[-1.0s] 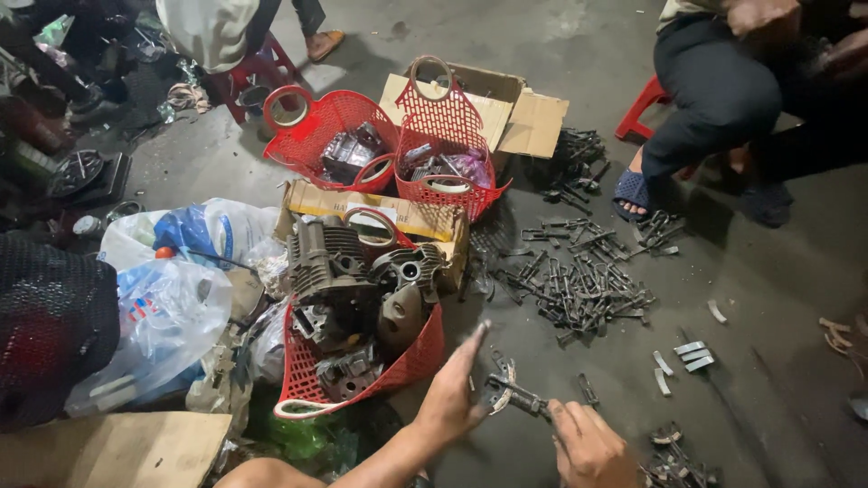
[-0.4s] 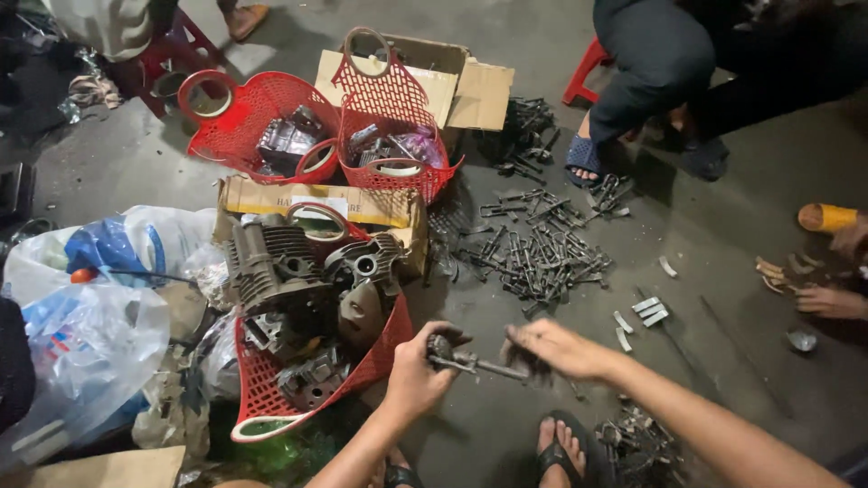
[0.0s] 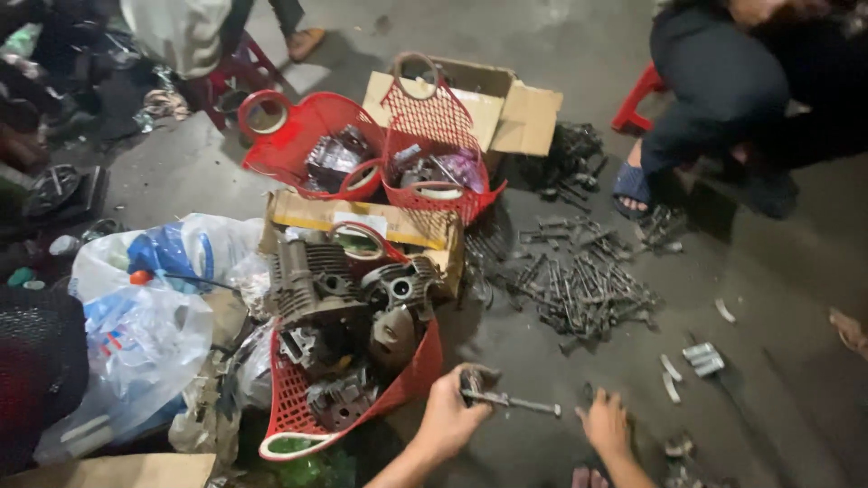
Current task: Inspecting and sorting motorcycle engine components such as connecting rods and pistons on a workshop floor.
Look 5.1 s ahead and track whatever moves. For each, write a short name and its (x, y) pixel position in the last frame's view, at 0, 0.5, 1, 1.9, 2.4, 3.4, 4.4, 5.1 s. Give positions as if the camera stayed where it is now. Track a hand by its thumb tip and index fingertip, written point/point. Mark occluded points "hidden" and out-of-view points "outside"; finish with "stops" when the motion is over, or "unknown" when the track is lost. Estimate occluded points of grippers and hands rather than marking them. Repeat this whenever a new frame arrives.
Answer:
metal rod with curved clamp head: (502, 399) (495, 390) (507, 433) (507, 428) (515, 414) (504, 398) (552, 370) (545, 376)
dark bolt with U-shaped loop: (590, 394) (583, 353) (559, 446) (561, 446) (578, 426) (544, 438) (588, 389) (574, 328)
left hand: (486, 406)/(489, 379) (481, 407)/(478, 378) (497, 446)/(514, 435) (497, 444)/(503, 422) (503, 415)/(499, 396) (491, 397)/(494, 337) (549, 383)/(537, 371) (540, 385)/(532, 376)
right hand: (579, 408)/(602, 389) (583, 331)/(580, 342) (530, 430)/(561, 417) (546, 423)/(556, 421) (568, 396)/(557, 416) (532, 420)/(534, 415) (579, 402)/(588, 405) (568, 345)/(568, 331)

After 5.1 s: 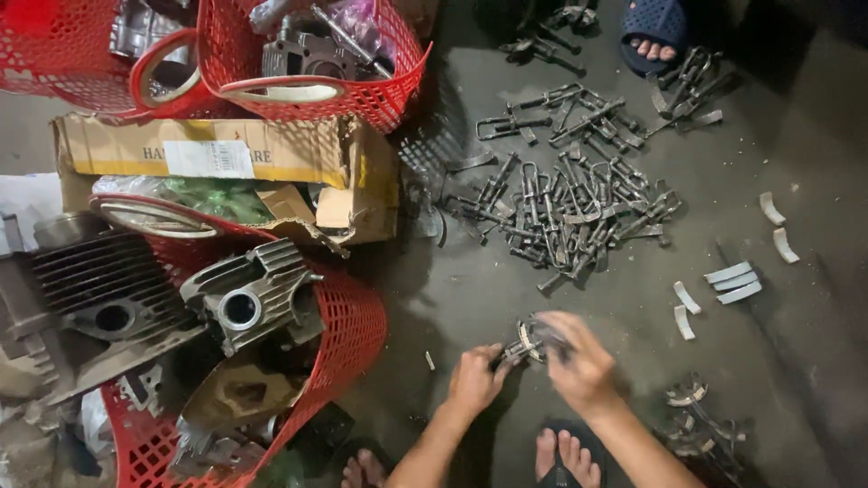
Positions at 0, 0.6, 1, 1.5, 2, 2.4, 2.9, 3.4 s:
metal rod with curved clamp head: (519, 347) (522, 353) (525, 350) (541, 352) (571, 363) (697, 435) hidden hidden
dark bolt with U-shaped loop: (553, 340) (598, 336) (592, 361) (582, 355) (582, 365) (581, 374) stops
long steel bolt with loop: (559, 278) (559, 278) (559, 278) (559, 278) (559, 278) (559, 278) (558, 275) (553, 250)
left hand: (512, 361)/(503, 346) (507, 368)/(501, 346) (515, 361)/(504, 351) (527, 373)/(517, 368) (551, 399)/(552, 387) (608, 475)/(613, 445) (560, 275)/(548, 271) (534, 274)/(535, 280)
right hand: (548, 333)/(548, 313) (585, 323)/(588, 313) (589, 342)/(601, 356) (578, 366)/(589, 354) (557, 389)/(543, 381) (690, 453)/(689, 458) (721, 467)/(749, 478) (674, 414)/(691, 406)

